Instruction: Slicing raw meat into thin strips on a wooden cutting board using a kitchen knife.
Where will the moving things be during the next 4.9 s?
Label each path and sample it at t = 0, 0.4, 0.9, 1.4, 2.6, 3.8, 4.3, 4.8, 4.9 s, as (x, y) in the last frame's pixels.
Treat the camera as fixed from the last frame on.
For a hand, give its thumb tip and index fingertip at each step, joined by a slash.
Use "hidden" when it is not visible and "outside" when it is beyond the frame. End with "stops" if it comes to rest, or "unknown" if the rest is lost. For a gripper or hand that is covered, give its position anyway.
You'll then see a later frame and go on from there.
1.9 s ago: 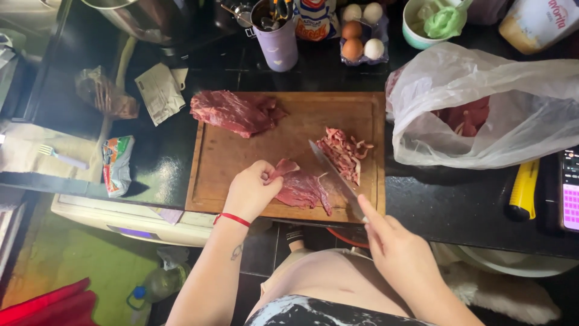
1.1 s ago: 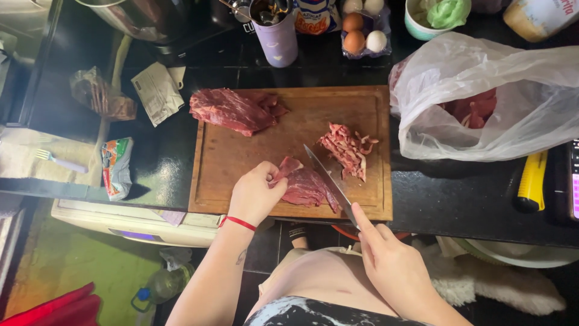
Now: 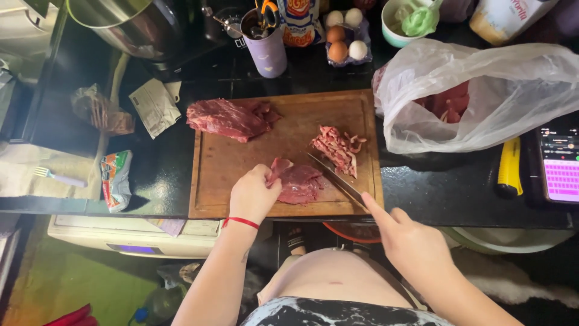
kitchen knife with white handle: (347, 187) (373, 161) (411, 182) (412, 188) outside outside outside (570, 209) (561, 206)
small slice of raw meat: (297, 182) (293, 183) (228, 116) (223, 122) stops
long slice of raw meat with fatty edge: hidden hidden hidden hidden hidden (452, 82) (470, 140) (287, 157) (306, 175)
left hand: (276, 181)/(269, 184) (273, 176)/(275, 171) (211, 108)/(219, 104) (276, 187)/(272, 168) (476, 73)/(476, 72) (455, 62)/(454, 70) (476, 122)/(468, 137) (302, 159)/(293, 163) (318, 169)/(309, 162)
right hand: (388, 227)/(367, 197) (401, 206)/(393, 174) (429, 229)/(430, 196) (428, 237)/(431, 207) outside outside outside (527, 221)/(530, 222) (520, 222)/(521, 223)

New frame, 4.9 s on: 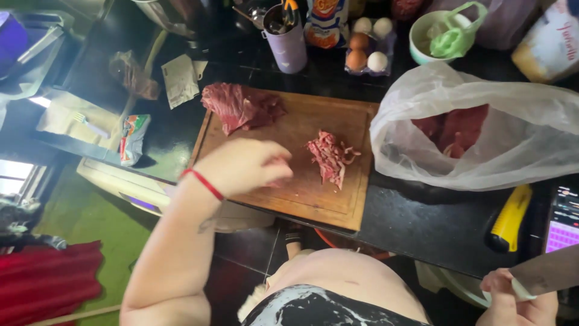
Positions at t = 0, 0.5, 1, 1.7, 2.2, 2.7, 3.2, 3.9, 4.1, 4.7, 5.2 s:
kitchen knife with white handle: (547, 273) (578, 298) outside (429, 218) (329, 189) (296, 169) (283, 161) (343, 190) (315, 186) (294, 165) (317, 160)
long slice of raw meat with fatty edge: (278, 170) (283, 173) (252, 173) (259, 172) (256, 170) stops
left hand: (287, 167)/(287, 159) (271, 164)/(266, 148) (240, 167)/(226, 154) (233, 156)/(226, 154) (294, 188)/(300, 178) (291, 189)/(299, 178) (297, 190)/(300, 179) (290, 190)/(299, 182) (292, 192)/(299, 184) (285, 189)/(282, 170) (272, 178)/(278, 171)
right hand: (497, 277)/(499, 279) (540, 284)/(542, 292) outside (434, 268)/(436, 236) (359, 237)/(346, 205) (336, 207)/(316, 181) (322, 192)/(302, 171) (375, 228)/(361, 197) (348, 225)/(334, 193) (327, 207)/(311, 178) (342, 205)/(334, 171)

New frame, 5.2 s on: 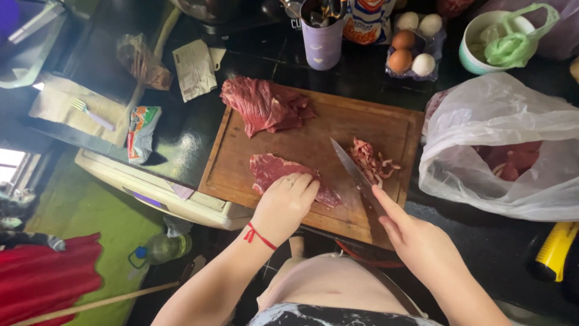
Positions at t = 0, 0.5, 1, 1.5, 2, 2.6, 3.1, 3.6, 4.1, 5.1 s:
kitchen knife with white handle: (356, 174) (374, 186) (387, 195) (387, 207) (368, 201) (364, 193) (358, 201) (344, 183) (367, 194) (363, 215)
long slice of raw meat with fatty edge: (291, 179) (291, 179) (286, 173) (334, 199) (330, 199) (329, 199) stops
left hand: (308, 191)/(315, 185) (311, 190)/(315, 186) (319, 180)/(327, 173) (353, 235)/(361, 234) (352, 240)/(356, 239) (350, 239)/(354, 242) (341, 223)/(349, 199) (335, 220)/(346, 201) (329, 228)/(337, 219) (340, 230)/(349, 215)
right hand: (384, 225)/(375, 187) (401, 235)/(392, 199) (413, 244)/(405, 207) (420, 263)/(410, 225) (407, 252)/(389, 217) (395, 248)/(383, 209) (380, 261)/(373, 219) (366, 247)/(360, 207) (393, 254)/(384, 215) (399, 277)/(384, 237)

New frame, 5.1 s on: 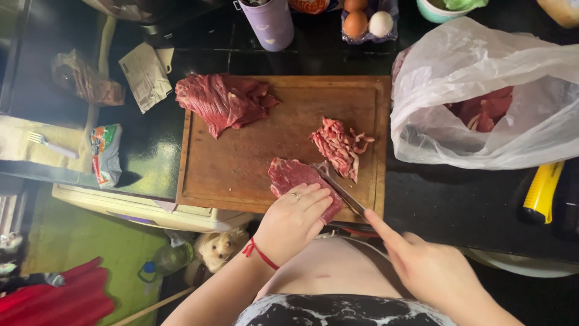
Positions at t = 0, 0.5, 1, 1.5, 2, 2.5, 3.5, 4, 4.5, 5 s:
kitchen knife with white handle: (346, 197) (351, 183) (347, 190) (353, 183) (320, 180) (307, 174) (390, 184) (400, 192) (405, 200) outside
long slice of raw meat with fatty edge: (304, 186) (309, 189) (309, 188) (305, 191) (308, 194) (306, 193) (301, 190) (298, 174) (289, 166) (288, 167)
left hand: (323, 217)/(331, 200) (332, 231)/(337, 200) (327, 211)/(335, 202) (316, 226)/(324, 222) (306, 206)/(311, 188) (305, 205)/(310, 189) (302, 210)/(313, 202) (248, 151)/(259, 154) (312, 182)/(323, 162) (309, 178)/(311, 171)
right hand: (391, 252)/(370, 216) (393, 235)/(373, 196) (397, 246)/(375, 209) (395, 234)/(374, 194) (367, 230)/(345, 197) (352, 221)/(329, 190) (427, 232)/(414, 194) (434, 246)/(425, 206) (436, 260)/(430, 219) outside

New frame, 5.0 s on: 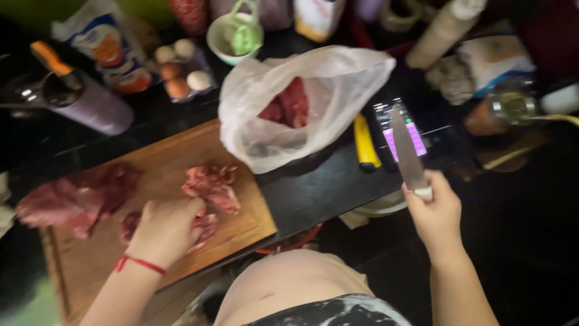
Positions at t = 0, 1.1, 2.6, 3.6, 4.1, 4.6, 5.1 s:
kitchen knife with white handle: (409, 156) (431, 92) (172, 215) (213, 216) (256, 196) (265, 198) (248, 215)
long slice of raw meat with fatty edge: (172, 228) (159, 235) (175, 244) (176, 243) (182, 242) (97, 253) (163, 237)
left hand: (198, 227)/(197, 220) (152, 239)/(156, 228) (164, 243)/(166, 226) (161, 239)/(160, 226) (146, 245)/(135, 245) (85, 261)/(75, 269) (203, 253)/(202, 246)
right hand: (406, 187)/(411, 181) (432, 134)/(420, 116) (225, 221)/(194, 209) (256, 229)/(228, 209) (291, 217)/(275, 193) (302, 229)/(285, 199) (288, 244)/(269, 216)

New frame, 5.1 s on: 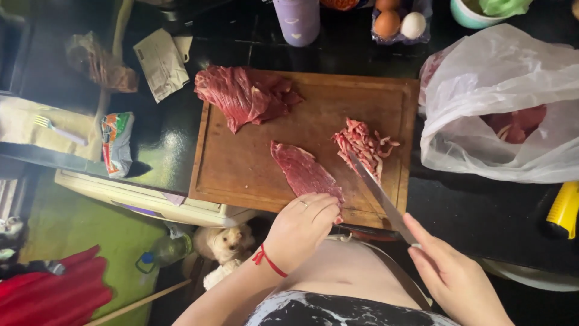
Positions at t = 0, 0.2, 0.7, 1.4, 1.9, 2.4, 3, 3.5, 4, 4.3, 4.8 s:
kitchen knife with white handle: (384, 201) (363, 194) (336, 176) (336, 178) (333, 176) (330, 167) (345, 172) (328, 170) (347, 181) (337, 163) (312, 153)
long slice of raw meat with fatty edge: (307, 178) (306, 177) (307, 177) (305, 176) (304, 175) (304, 174) (305, 176) (305, 176) (303, 174) (300, 170) (299, 167)
left hand: (335, 216)/(337, 208) (330, 214)/(332, 187) (323, 211)/(329, 183) (323, 212)/(329, 185) (321, 210)/(328, 185) (323, 211)/(330, 184) (323, 211)/(329, 187) (322, 211)/(329, 188) (322, 211)/(329, 190) (308, 200)/(314, 191) (302, 186)/(306, 178)
right hand: (415, 258)/(407, 217) (398, 249)/(385, 211) (378, 231)/(363, 199) (377, 232)/(362, 200) (374, 231)/(359, 198) (363, 229)/(353, 194) (376, 233)/(367, 197) (363, 224)/(351, 191) (382, 239)/(370, 202) (376, 215)/(360, 185) (359, 193)/(339, 167)

